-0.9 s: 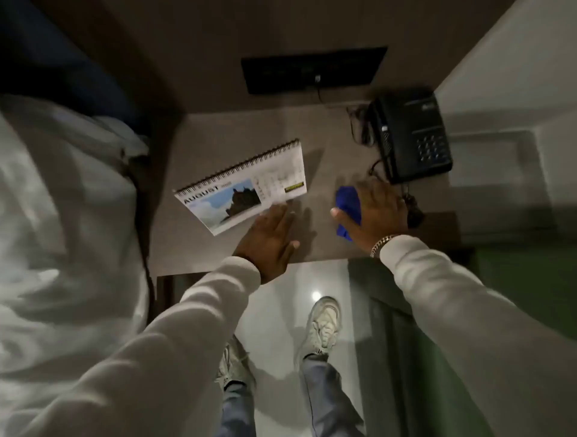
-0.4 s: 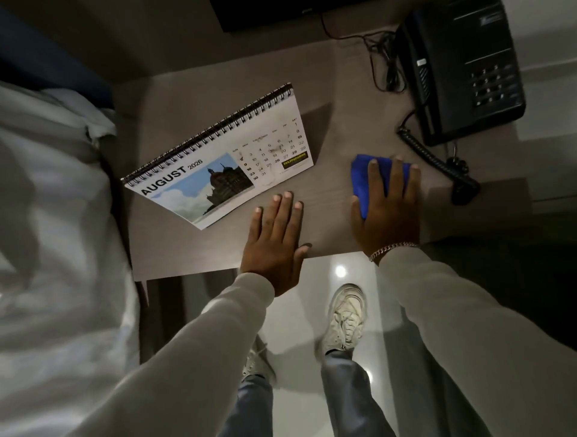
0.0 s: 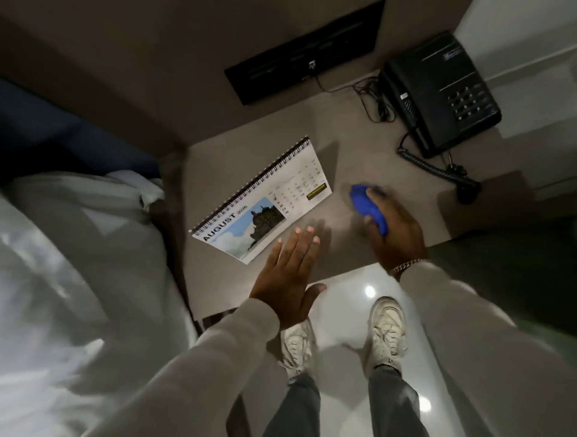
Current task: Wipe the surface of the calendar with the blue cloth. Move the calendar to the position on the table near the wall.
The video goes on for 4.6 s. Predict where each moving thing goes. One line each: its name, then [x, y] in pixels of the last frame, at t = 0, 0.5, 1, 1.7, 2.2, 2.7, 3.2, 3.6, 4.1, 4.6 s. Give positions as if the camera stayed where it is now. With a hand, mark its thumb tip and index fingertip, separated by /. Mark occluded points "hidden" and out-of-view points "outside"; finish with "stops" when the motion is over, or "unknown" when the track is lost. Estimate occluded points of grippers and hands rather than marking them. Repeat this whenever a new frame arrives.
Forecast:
blue cloth: [370, 208] [317, 247] [272, 224] [283, 221] [302, 199] [296, 208] [300, 207] [296, 206] [363, 191] [375, 196]
left hand: [323, 283]/[314, 242] [266, 217]/[264, 156] [269, 217]/[277, 159] [273, 219]/[278, 159] [272, 219]/[279, 160] [272, 218]/[278, 161] [271, 221]/[280, 163] [273, 219]/[278, 163] [273, 220]/[277, 161] [208, 216]/[180, 191]
right hand: [368, 216]/[374, 192] [318, 245]/[337, 222] [256, 223]/[283, 208] [260, 215]/[286, 197] [284, 193]/[305, 170] [276, 202]/[297, 180] [280, 199]/[305, 178] [277, 203]/[303, 192] [355, 208]/[357, 176] [335, 196]/[343, 161]

